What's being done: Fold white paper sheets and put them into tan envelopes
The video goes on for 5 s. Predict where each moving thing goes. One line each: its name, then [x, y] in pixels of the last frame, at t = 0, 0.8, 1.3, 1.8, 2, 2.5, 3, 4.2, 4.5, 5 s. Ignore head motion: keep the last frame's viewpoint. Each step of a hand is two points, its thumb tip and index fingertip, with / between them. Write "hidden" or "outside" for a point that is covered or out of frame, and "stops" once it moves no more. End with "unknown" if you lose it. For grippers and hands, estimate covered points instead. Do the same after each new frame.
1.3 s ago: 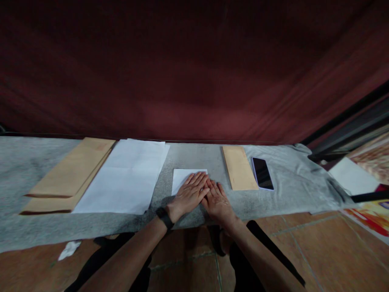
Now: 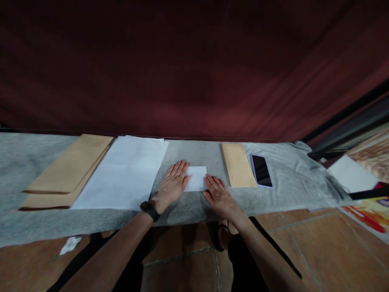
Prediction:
left hand: [188, 177]/[188, 165] [191, 184]/[195, 175] [194, 191]/[199, 179] [189, 186]/[192, 174] [187, 186]/[190, 173] [184, 181]/[183, 168] [181, 180]/[177, 167] [190, 190]/[190, 174] [187, 185]/[185, 171] [186, 182]/[181, 168]
right hand: [205, 194]/[204, 179] [206, 181]/[205, 171] [205, 176]/[205, 165] [197, 178]/[198, 167] [188, 187]/[190, 173] [198, 181]/[202, 168] [206, 178]/[207, 167] [193, 186]/[196, 172] [195, 183]/[199, 170] [199, 181]/[202, 168]

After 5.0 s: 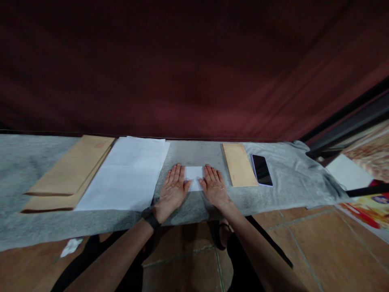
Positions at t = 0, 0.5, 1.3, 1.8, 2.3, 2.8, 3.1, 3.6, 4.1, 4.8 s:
folded white paper: [192, 178] [192, 178] [192, 179] [192, 180] [192, 181] [190, 178] [207, 163] [195, 177] [192, 182] [192, 181]
left hand: [188, 182]/[183, 168] [188, 181]/[179, 167] [186, 180]/[179, 166] [182, 174]/[181, 166] [180, 173]/[179, 174] [182, 169]/[177, 170] [182, 163]/[183, 160] [186, 176]/[183, 158] [180, 175]/[183, 159] [196, 191]/[198, 178]
right hand: [201, 181]/[204, 168] [206, 179]/[207, 168] [209, 177]/[209, 167] [209, 177]/[209, 167] [209, 177]/[210, 167] [191, 195]/[187, 175] [212, 170]/[206, 162] [212, 172]/[213, 166] [209, 184]/[208, 173] [208, 182]/[207, 173]

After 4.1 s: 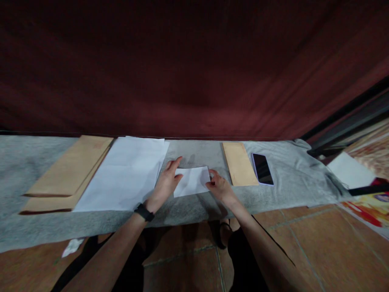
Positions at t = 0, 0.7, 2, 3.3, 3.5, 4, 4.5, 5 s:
left hand: [180, 175]/[182, 158] [196, 191]/[197, 177] [194, 202]/[195, 186] [189, 191]/[187, 174] [187, 187]/[183, 172] [193, 195]/[193, 178] [192, 194]/[193, 180] [190, 186]/[192, 173]
right hand: [209, 184]/[208, 173] [208, 181]/[207, 173] [199, 184]/[203, 171] [194, 183]/[195, 170] [197, 182]/[200, 170] [203, 178]/[202, 167] [203, 177]/[202, 168] [191, 184]/[191, 172]

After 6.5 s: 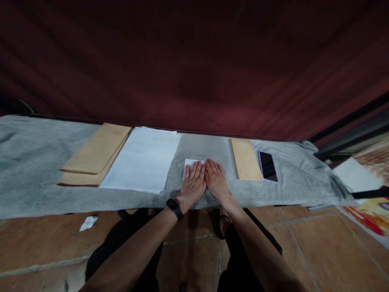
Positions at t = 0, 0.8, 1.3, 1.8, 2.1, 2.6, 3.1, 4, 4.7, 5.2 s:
left hand: [203, 179]/[205, 167] [196, 175]/[195, 161] [195, 175]/[194, 161] [197, 175]/[197, 163] [198, 177]/[201, 165] [201, 178]/[199, 165] [201, 179]/[205, 168] [200, 179]/[203, 168] [199, 175]/[202, 163] [201, 177]/[201, 164]
right hand: [207, 172]/[206, 163] [210, 175]/[212, 164] [203, 176]/[204, 164] [201, 178]/[202, 167] [203, 178]/[203, 166] [206, 177]/[210, 165] [209, 177]/[214, 165] [201, 178]/[203, 166] [204, 175]/[205, 165] [208, 175]/[212, 165]

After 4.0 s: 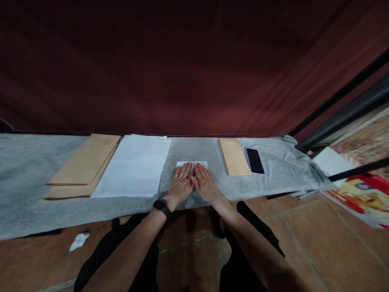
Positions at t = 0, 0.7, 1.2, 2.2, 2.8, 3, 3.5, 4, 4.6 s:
left hand: [192, 180]/[194, 169] [191, 176]/[193, 165] [193, 177]/[193, 166] [192, 178]/[193, 166] [191, 177]/[192, 165] [189, 176]/[187, 164] [192, 178]/[183, 164] [189, 178]/[183, 165] [185, 176]/[180, 164]
right hand: [193, 178]/[195, 167] [196, 175]/[196, 165] [200, 175]/[203, 165] [192, 176]/[194, 166] [198, 174]/[199, 164] [200, 174]/[202, 164] [205, 174]/[207, 164] [193, 178]/[194, 167] [198, 178]/[202, 166]

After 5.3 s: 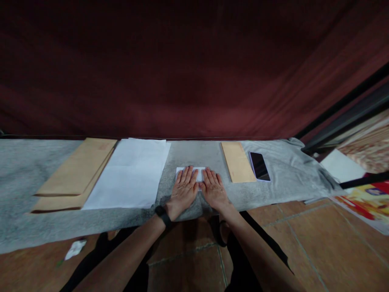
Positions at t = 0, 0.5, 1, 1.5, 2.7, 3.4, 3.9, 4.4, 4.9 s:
right hand: [201, 184]/[203, 172] [207, 181]/[210, 170] [195, 184]/[196, 173] [200, 184]/[202, 171] [210, 179]/[212, 167] [195, 184]/[195, 173] [199, 182]/[201, 170] [207, 180]/[208, 169] [196, 182]/[195, 169]

